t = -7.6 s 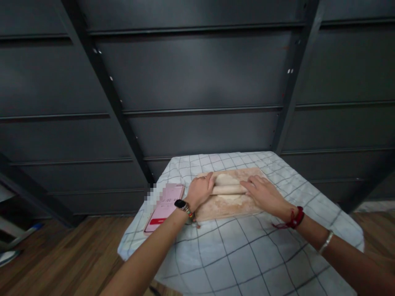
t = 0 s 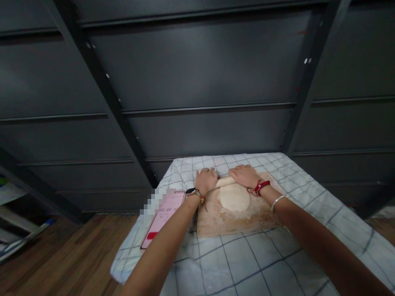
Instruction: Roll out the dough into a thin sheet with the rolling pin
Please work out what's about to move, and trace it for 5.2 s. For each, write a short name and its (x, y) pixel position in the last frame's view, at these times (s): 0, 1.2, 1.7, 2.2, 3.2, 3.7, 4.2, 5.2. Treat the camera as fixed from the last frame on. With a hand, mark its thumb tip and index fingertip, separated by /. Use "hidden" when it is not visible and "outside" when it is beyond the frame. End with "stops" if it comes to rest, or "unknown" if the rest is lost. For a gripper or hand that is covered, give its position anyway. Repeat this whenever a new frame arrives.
wooden rolling pin: (225, 181) hidden hidden (220, 177) (230, 177) (234, 177) (232, 178) (234, 182)

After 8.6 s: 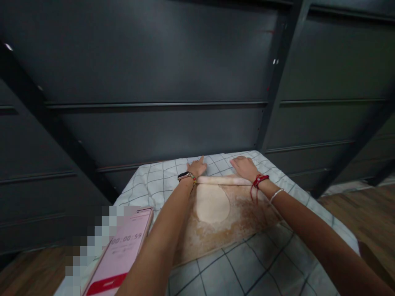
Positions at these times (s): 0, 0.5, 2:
wooden rolling pin: (222, 181) (215, 179) (216, 189)
right hand: (228, 170)/(228, 165) (221, 180)/(230, 175) (228, 184)/(223, 182)

